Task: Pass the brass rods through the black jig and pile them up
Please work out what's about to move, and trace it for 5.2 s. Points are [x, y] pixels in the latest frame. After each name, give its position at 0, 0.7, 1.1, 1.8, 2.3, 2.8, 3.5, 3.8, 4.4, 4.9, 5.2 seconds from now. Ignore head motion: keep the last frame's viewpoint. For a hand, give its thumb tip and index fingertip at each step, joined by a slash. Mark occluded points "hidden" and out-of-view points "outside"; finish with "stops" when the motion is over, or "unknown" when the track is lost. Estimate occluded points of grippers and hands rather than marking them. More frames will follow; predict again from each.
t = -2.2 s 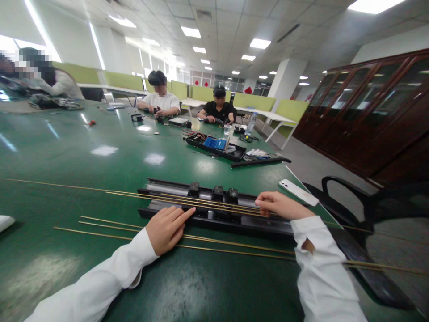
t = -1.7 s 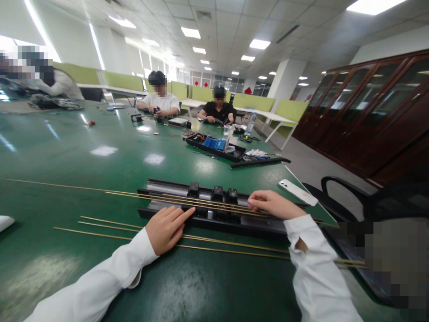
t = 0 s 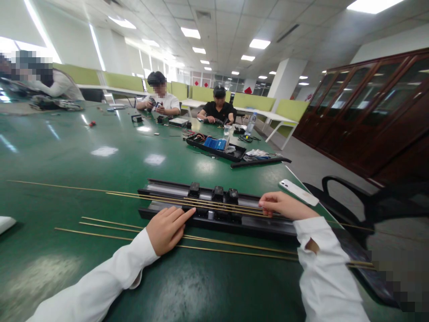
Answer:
thin brass rod: [275, 213] [281, 212] [282, 213] [283, 213] [286, 214] [289, 215] [288, 215] [290, 215] [294, 218] [297, 217] [302, 219]
left hand: [183, 224]/[196, 209] [188, 224]/[201, 208] [189, 224]/[201, 209] [187, 224]/[199, 208] [187, 224]/[199, 208] [187, 224]/[199, 208] [187, 224]/[199, 208] [188, 224]/[200, 208] [248, 253]/[254, 230] [249, 246]/[252, 222] [248, 246]/[250, 221]
right hand: [258, 204]/[261, 209] [245, 204]/[245, 207] [247, 206]/[246, 206] [247, 206]/[248, 207] [250, 208]/[249, 208] [252, 208]/[252, 208] [252, 208]/[249, 208] [248, 208]/[245, 209] [247, 208]/[245, 209] [248, 209]/[246, 209] [251, 209]/[251, 210]

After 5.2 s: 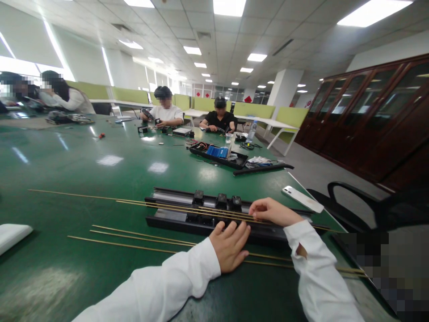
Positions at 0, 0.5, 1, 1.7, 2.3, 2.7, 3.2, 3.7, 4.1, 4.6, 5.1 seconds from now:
thin brass rod: [298, 224] [301, 226] [307, 228] [313, 231] [323, 233] [331, 233] [332, 232] [342, 235] [355, 235] [354, 229] [357, 226]
right hand: [251, 216]/[251, 217] [256, 217]/[255, 217] [261, 219]/[261, 219] [265, 220]/[266, 219] [260, 211]/[257, 212] [246, 214]/[242, 215] [249, 215]/[247, 213] [256, 218]/[255, 218] [266, 216]/[261, 215] [269, 200]/[264, 201] [277, 193]/[268, 193]

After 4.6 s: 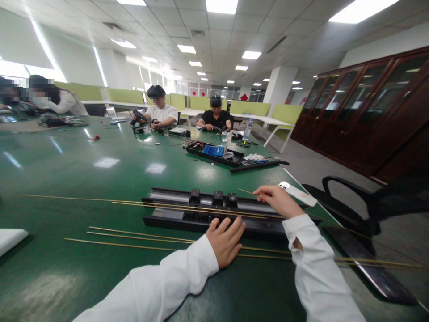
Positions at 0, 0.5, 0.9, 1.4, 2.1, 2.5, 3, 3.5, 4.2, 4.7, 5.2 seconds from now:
thin brass rod: [335, 219] [337, 216] [333, 211] [295, 236] [270, 230] [237, 245] [219, 242] stops
left hand: [242, 244]/[245, 224] [242, 245]/[245, 225] [243, 246]/[250, 230] [200, 228]/[210, 208] [133, 263]/[147, 240] [96, 255]/[111, 234] [106, 233]/[119, 218] [203, 231]/[214, 226] [239, 256]/[244, 234] [245, 257]/[244, 229] [242, 253]/[242, 228]
right hand: [259, 195]/[254, 197] [265, 188]/[258, 189] [265, 186]/[255, 187] [211, 219]/[203, 222] [148, 257]/[145, 259] [109, 257]/[108, 252] [180, 216]/[177, 205] [245, 205]/[238, 206] [243, 210]/[238, 213] [242, 211]/[238, 214] [245, 212]/[241, 214]

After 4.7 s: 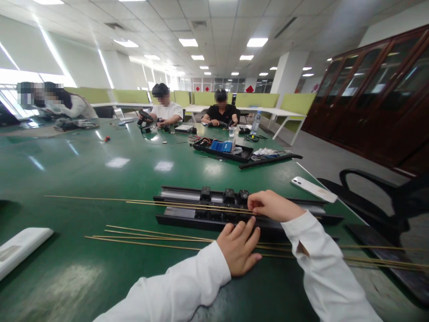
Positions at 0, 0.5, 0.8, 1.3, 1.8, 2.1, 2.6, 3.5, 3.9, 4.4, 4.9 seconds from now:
thin brass rod: [174, 203] [177, 204] [179, 204] [180, 205] [180, 204] [183, 203] [188, 204] [190, 204] [195, 205] [202, 205] [204, 206]
right hand: [257, 211]/[253, 213] [261, 211]/[257, 214] [266, 211]/[262, 214] [261, 210]/[255, 212] [255, 209]/[249, 211] [260, 210]/[255, 212] [267, 212]/[264, 214] [256, 209]/[251, 212] [261, 211]/[257, 214] [269, 213]/[266, 214] [260, 207]/[258, 210]

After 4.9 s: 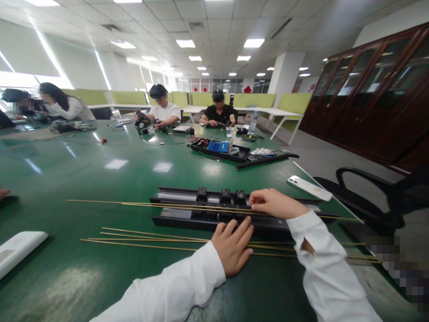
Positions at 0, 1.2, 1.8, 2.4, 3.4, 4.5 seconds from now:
thin brass rod: [200, 206] [210, 207] [211, 207] [213, 207] [224, 208] [236, 209]
right hand: [255, 207]/[253, 209] [260, 212]/[259, 214] [248, 209]/[247, 213] [251, 210]/[250, 213] [260, 208]/[260, 209] [264, 213]/[261, 213]

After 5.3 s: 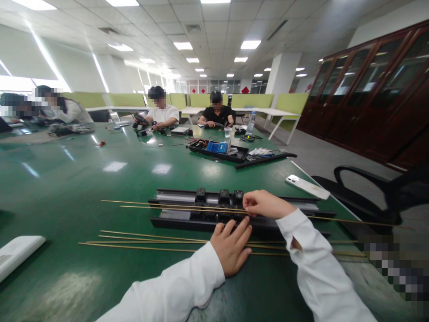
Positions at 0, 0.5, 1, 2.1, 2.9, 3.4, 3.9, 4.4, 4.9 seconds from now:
thin brass rod: [237, 209] [245, 211] [253, 211] [261, 212] [271, 213] [272, 213] [279, 214] [289, 215] [291, 215]
right hand: [248, 210]/[247, 212] [258, 211]/[257, 211] [266, 212]/[263, 210] [255, 212]/[254, 212] [264, 211]/[263, 211] [245, 210]/[247, 213] [252, 212]/[255, 213] [261, 213]/[264, 214] [247, 210]/[251, 214]

